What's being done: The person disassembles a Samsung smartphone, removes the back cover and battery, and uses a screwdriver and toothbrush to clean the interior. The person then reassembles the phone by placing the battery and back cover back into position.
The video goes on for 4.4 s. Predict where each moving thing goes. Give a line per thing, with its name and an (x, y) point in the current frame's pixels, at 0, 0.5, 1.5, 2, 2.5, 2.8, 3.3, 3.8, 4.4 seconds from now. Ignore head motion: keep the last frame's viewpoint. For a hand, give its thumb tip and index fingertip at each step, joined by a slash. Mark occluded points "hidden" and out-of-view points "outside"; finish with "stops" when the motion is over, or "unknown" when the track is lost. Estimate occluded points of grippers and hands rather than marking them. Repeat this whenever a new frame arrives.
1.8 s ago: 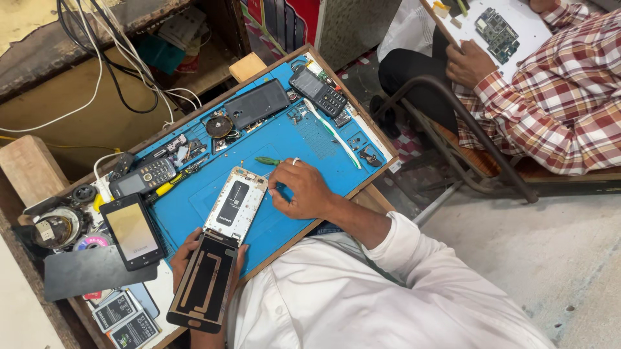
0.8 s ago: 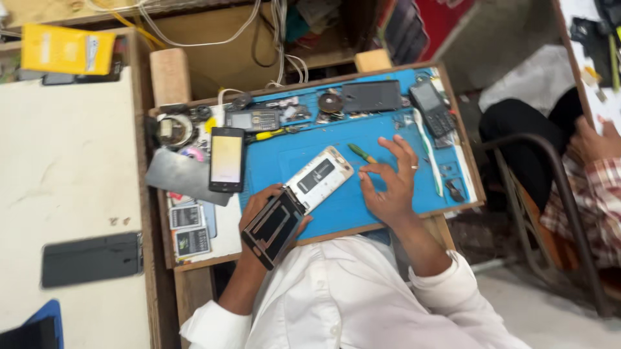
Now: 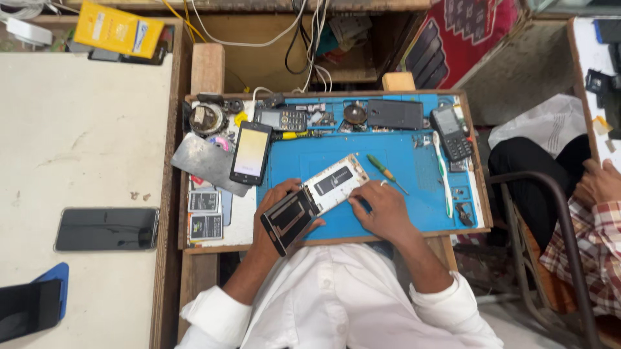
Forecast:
white Samsung phone chassis: (335, 182) (335, 181) (334, 184) (391, 116) (349, 177) (343, 175) (349, 182) (341, 183) (341, 184)
black phone display panel with copper backing: (290, 220) (287, 218) (282, 217) (327, 126) (299, 205) (295, 211) (302, 210) (296, 215) (297, 217)
thin metal scraper blade: hidden hidden hidden (397, 141) hidden hidden hidden hidden (242, 344)
left hand: (326, 224)/(303, 192) (322, 222)/(302, 196) (320, 226)/(291, 192) (354, 156)/(346, 100) (329, 216)/(308, 175) (332, 219)/(305, 187) (331, 225)/(309, 190) stops
right hand: (351, 201)/(354, 196) (350, 203)/(350, 197) (353, 210)/(346, 203) (401, 161)/(399, 156) outside outside outside/(255, 336) (268, 345)/(254, 332) outside

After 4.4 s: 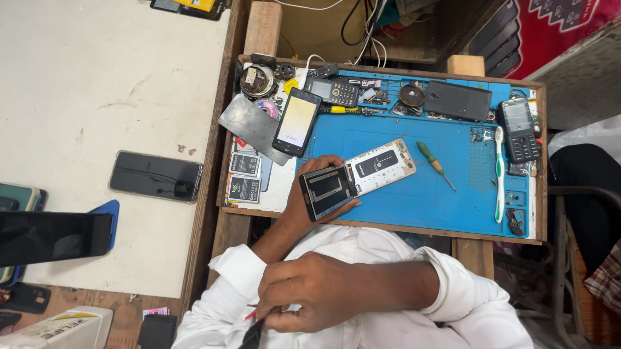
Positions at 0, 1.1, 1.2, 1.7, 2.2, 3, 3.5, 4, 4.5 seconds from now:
black phone display panel with copper backing: (326, 191) (329, 190) (330, 191) (327, 194) (333, 207) (341, 195) stops
thin metal scraper blade: (252, 305) hidden hidden hidden (427, 168) (374, 162) (372, 164) hidden hidden
left hand: (360, 204)/(343, 169) (358, 207)/(340, 165) (359, 207)/(340, 166) (358, 203)/(339, 165) (363, 201)/(347, 170) (366, 204)/(348, 166) (368, 205)/(349, 167) (366, 207)/(352, 178) (367, 203)/(352, 171)
right hand: (268, 333)/(264, 316) (288, 317)/(288, 303) (290, 326)/(286, 299) (417, 189)/(418, 184) (435, 171)/(435, 163) (378, 162)/(381, 159) (377, 163)/(380, 160) (384, 159)/(390, 161) (386, 158)/(390, 159)

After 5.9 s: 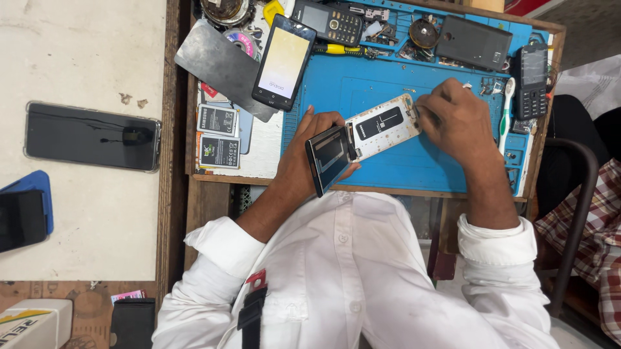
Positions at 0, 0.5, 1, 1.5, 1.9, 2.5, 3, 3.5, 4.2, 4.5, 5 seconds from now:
thin metal scraper blade: (412, 106) (412, 106) (416, 100) (419, 95) (425, 101) (412, 99) (415, 113) (419, 128) (416, 104) (417, 116) (420, 135)
right hand: (420, 108)/(420, 101) (420, 108)/(422, 102) (413, 100)/(414, 94) (425, 97)/(428, 94) (433, 106)/(433, 100) (421, 106)/(420, 101) (426, 112)/(425, 108) (427, 128)/(425, 122) (432, 113)/(426, 108) (428, 116)/(427, 110) (427, 141)/(428, 135)

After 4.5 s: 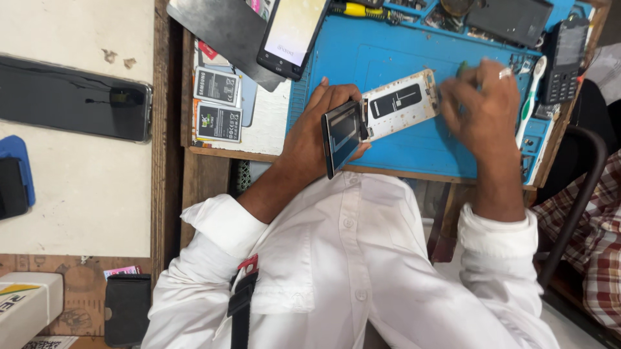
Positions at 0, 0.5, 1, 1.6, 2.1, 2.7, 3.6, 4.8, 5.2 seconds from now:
white Samsung phone chassis: (399, 105) (400, 106) (405, 103) (407, 103) (406, 104) (407, 100) (395, 84) (394, 89) (393, 90)
black phone display panel with copper backing: (342, 137) (343, 140) (342, 164) (343, 168) (342, 167) (333, 154) (333, 139) stops
white and green toothbrush: (529, 102) (529, 102) (529, 102) (529, 102) (529, 102) (529, 102) (414, 142) (392, 114) (432, 85)
thin metal scraper blade: (436, 94) (437, 116) (408, 127) (393, 135) (381, 142) hidden hidden hidden hidden
left hand: (369, 149)/(360, 117) (365, 150)/(358, 121) (370, 145)/(368, 111) (371, 144)/(369, 117) (372, 145)/(367, 115) (370, 147)/(363, 105) (368, 134)/(349, 90) (368, 136)/(351, 99) (368, 137)/(348, 96)
right hand: (448, 96)/(447, 89) (444, 123)/(446, 117) (416, 132)/(419, 127) (409, 132)/(412, 132) (393, 140)/(396, 140) (495, 122)/(502, 118) (426, 169)/(423, 146) (407, 137)/(399, 107) (423, 128)/(416, 96)

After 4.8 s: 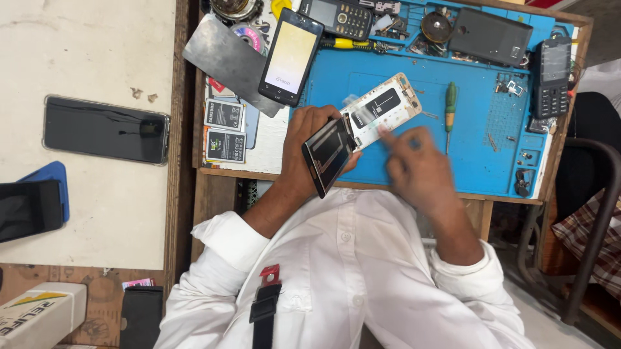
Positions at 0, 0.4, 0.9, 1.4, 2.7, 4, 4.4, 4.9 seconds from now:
white Samsung phone chassis: (380, 110) (380, 111) (382, 113) (381, 111) (379, 110) (382, 114) (381, 113) (382, 128)
white and green toothbrush: (382, 132) (417, 105) (423, 110) (420, 104) (390, 128) (451, 136) (427, 103) (509, 108)
left hand: (359, 153)/(341, 120) (360, 154)/(339, 118) (361, 155)/(340, 120) (359, 155)/(341, 124) (358, 155)/(340, 120) (358, 157)/(341, 122) (358, 157)/(340, 125) (349, 166)/(340, 138)
right hand: (399, 154)/(389, 126) (413, 144)/(404, 115) (441, 135)/(434, 106) (441, 131)/(434, 104) (417, 152)/(409, 129) (456, 156)/(455, 131) (441, 128)/(434, 99) (508, 136)/(517, 113)

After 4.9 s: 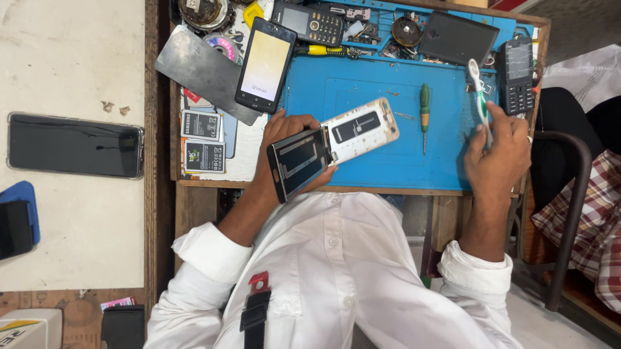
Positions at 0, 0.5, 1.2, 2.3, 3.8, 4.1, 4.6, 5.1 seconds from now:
white Samsung phone chassis: (360, 130) (358, 136) (361, 133) (365, 137) (366, 131) (369, 132) (371, 129) (373, 124)
black phone display panel with copper backing: (298, 163) (282, 170) (286, 167) (340, 150) (302, 165) (300, 167) (298, 169) (288, 153)
left hand: (332, 169)/(320, 143) (326, 168)/(313, 127) (329, 167)/(314, 128) (336, 174)/(326, 122) (338, 172)/(321, 127) (339, 172)/(322, 128) (338, 174)/(320, 128) (329, 199)/(322, 130)
right hand: (483, 129)/(489, 106) (424, 119)/(423, 105) (414, 122)/(418, 114) (342, 202)/(356, 143) (331, 170)/(334, 158) (331, 167)/(337, 160) (336, 160)/(338, 152) (363, 188)/(359, 140)

